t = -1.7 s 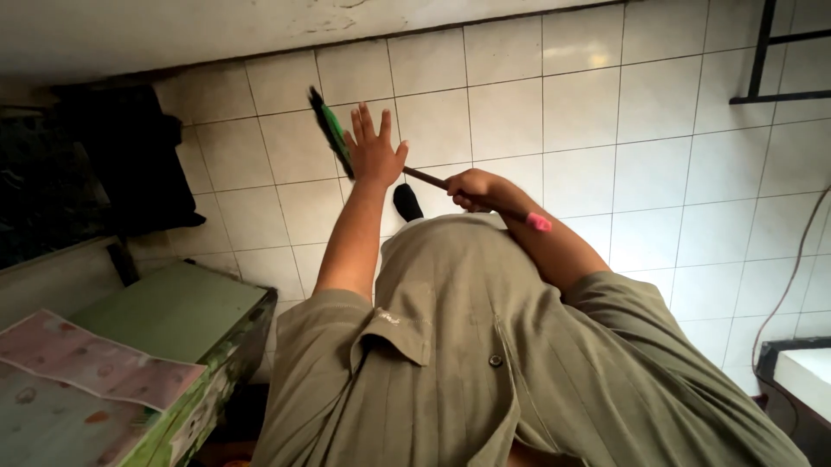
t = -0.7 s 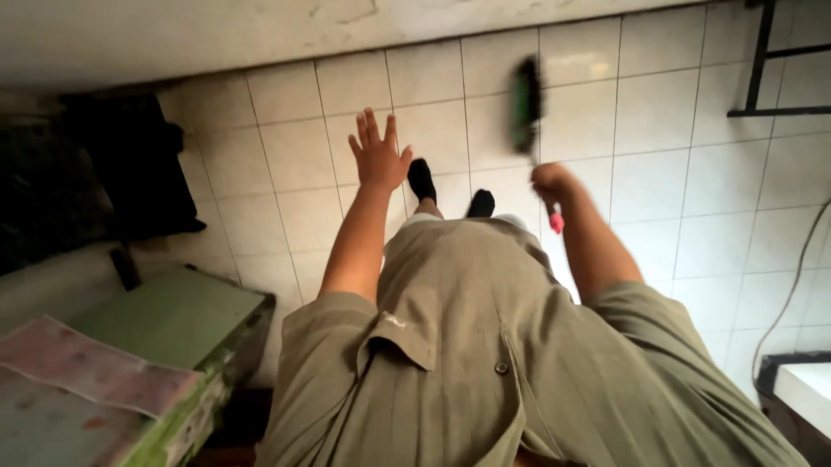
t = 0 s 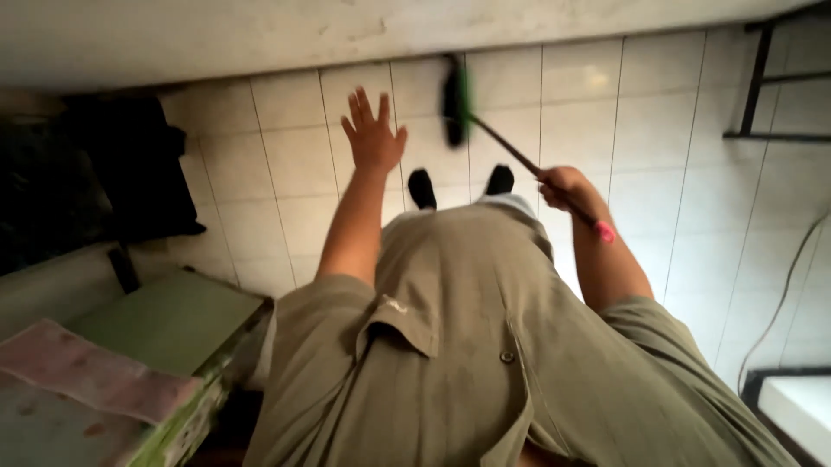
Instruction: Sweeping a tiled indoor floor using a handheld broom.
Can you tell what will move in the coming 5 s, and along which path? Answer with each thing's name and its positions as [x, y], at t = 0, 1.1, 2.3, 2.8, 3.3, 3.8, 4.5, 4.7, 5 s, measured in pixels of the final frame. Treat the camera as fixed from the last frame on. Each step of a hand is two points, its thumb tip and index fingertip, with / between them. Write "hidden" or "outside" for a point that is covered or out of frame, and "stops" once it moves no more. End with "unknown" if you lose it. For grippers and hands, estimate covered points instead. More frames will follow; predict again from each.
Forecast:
green broom with black bristles and pink-tipped handle: [509, 148] [450, 137] [587, 123] [454, 117] [530, 126] [543, 122] [504, 120] [498, 120] [496, 117]
left hand: [405, 128]/[383, 93] [410, 113]/[384, 83] [414, 88]/[388, 56] [398, 87]/[371, 57] [415, 83]/[387, 54] stops
right hand: [541, 173]/[545, 182] [490, 155]/[494, 161] [565, 156]/[566, 160] [488, 135]/[499, 139] [555, 151]/[562, 158] [556, 145]/[558, 151] [513, 147]/[516, 155] [508, 150]/[509, 156] [506, 147]/[508, 154]

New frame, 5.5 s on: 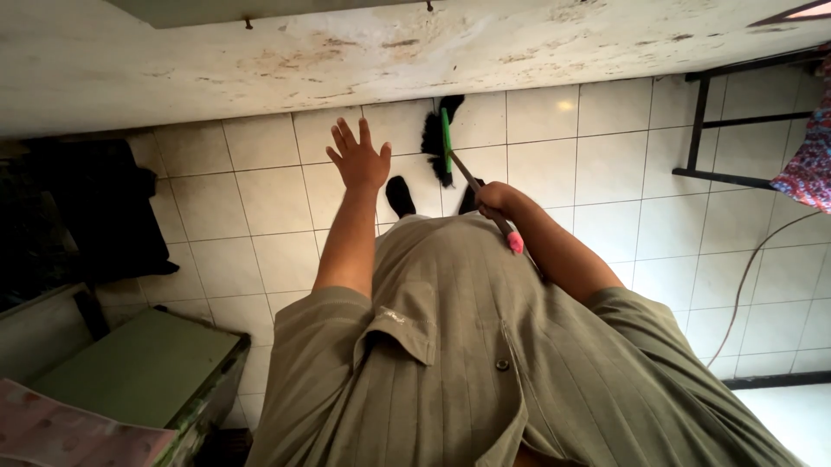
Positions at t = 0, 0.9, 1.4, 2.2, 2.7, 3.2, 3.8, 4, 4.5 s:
green broom with black bristles and pink-tipped handle: [466, 174] [447, 176] [442, 174] [424, 187] [484, 174] [547, 168] [412, 194] [429, 185] [555, 187]
right hand: [475, 202]/[479, 208] [465, 199]/[467, 209] [462, 200]/[465, 209] [455, 208]/[460, 214] [529, 196]/[518, 197] [535, 199]/[534, 205] [449, 209]/[447, 211] [468, 211]/[465, 215] [565, 208]/[565, 215]

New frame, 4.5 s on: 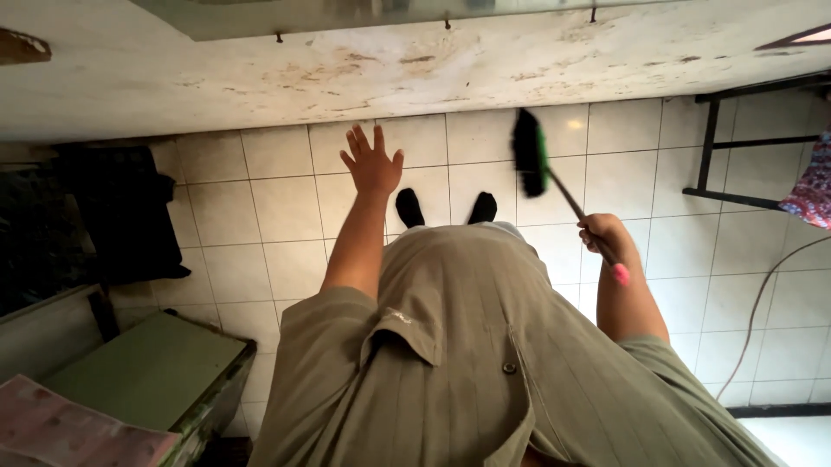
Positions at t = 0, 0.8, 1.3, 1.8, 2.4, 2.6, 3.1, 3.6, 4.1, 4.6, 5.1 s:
green broom with black bristles and pink-tipped handle: [569, 198] [433, 203] [462, 197] [533, 189] [471, 195] [488, 207] [664, 288] [666, 283] [618, 251] [612, 324] [665, 274]
left hand: [401, 152]/[376, 125] [388, 156]/[360, 130] [383, 155]/[354, 129] [389, 147]/[364, 120] [428, 146]/[414, 109] [460, 161]/[448, 123] [593, 198]/[596, 160] [655, 212]/[674, 178] [669, 195]/[692, 168] [670, 207]/[700, 193] [685, 242]/[714, 226]
right hand: [579, 220]/[579, 226] [467, 227]/[466, 227] [490, 216]/[498, 224] [548, 211]/[548, 219] [477, 220]/[481, 230] [506, 231]/[509, 240] [637, 304]/[631, 306] [651, 305]/[651, 314] [602, 282]/[602, 276] [581, 316]/[575, 317] [636, 298]/[636, 288]

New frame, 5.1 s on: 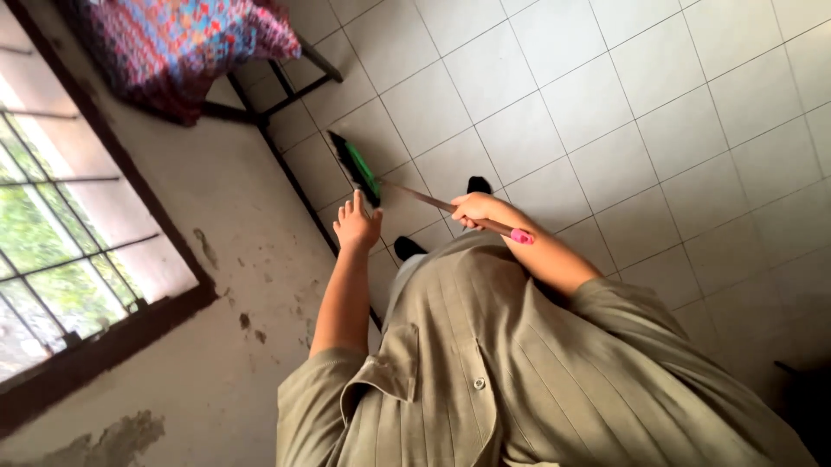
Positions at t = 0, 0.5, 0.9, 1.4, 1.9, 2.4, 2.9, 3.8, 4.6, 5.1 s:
green broom with black bristles and pink-tipped handle: [419, 196] [592, 140] [609, 131] [450, 96] [601, 53] [657, 13] [659, 83] [710, 22] outside outside
left hand: [381, 212]/[355, 189] [458, 154]/[437, 125] [472, 127]/[453, 97] [434, 62]/[421, 27] [459, 11]/outside outside outside outside outside outside
right hand: [454, 216]/[446, 210] [596, 165]/[598, 167] [598, 164]/[598, 169] [474, 130]/[469, 129] [555, 71]/[544, 70] [629, 30]/[616, 28] [658, 105]/[645, 122] [704, 33]/[691, 45] [775, 10]/[762, 19] outside

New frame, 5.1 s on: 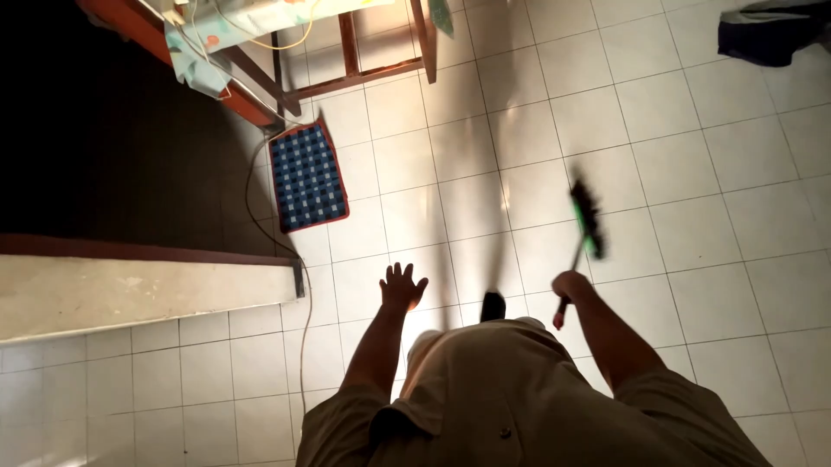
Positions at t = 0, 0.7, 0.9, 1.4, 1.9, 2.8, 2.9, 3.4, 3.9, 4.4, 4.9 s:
green broom with black bristles and pink-tipped handle: [576, 256] [436, 234] [473, 222] [574, 149] [464, 159] [670, 59] [652, 53] [516, 43] [573, 19] outside outside
left hand: [426, 278]/[407, 262] [427, 239]/[414, 221] [404, 218]/[389, 200] [408, 165]/[399, 149] [432, 134]/[416, 119] [511, 81]/[492, 68] [511, 68]/[492, 53] [504, 5]/outside outside outside outside
right hand: [525, 300]/[527, 305] [465, 251]/[466, 252] [499, 235]/[501, 243] [547, 191]/[552, 195] [495, 169]/[495, 173] [651, 91]/[655, 97] [639, 88]/[640, 94] [542, 57]/[540, 60] [578, 36]/[580, 41] outside outside

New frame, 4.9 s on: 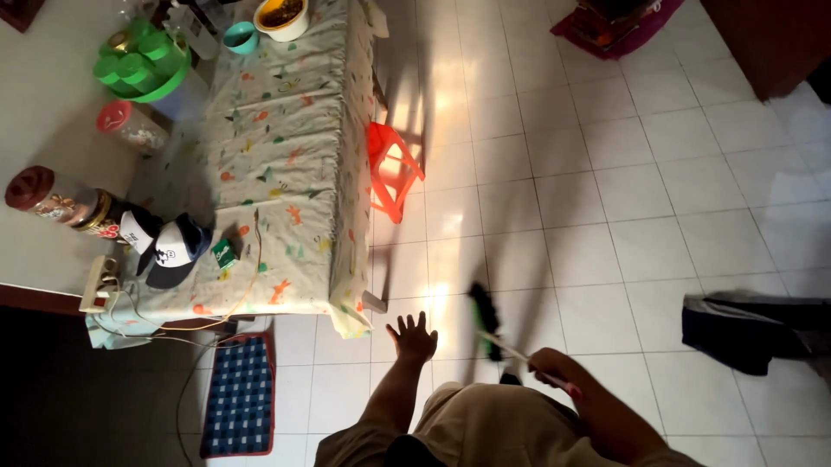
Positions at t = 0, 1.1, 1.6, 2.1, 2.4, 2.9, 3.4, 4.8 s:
green broom with black bristles and pink-tipped handle: [506, 348] [586, 283] [462, 272] [546, 239] [635, 215] [601, 213] [488, 195] [471, 146]
left hand: [436, 331]/[420, 309] [432, 260]/[420, 240] [426, 241]/[413, 223] [453, 215]/[437, 200] [493, 203]/[475, 189] [493, 194]/[473, 181] [472, 184]/[452, 172] [442, 155]/[423, 145]
right hand: [528, 363]/[529, 369] [567, 305]/[570, 314] [489, 287]/[489, 288] [552, 253]/[557, 261] [633, 224]/[637, 229] [604, 213]/[604, 221] [524, 193]/[516, 201] [526, 135]/[510, 152]

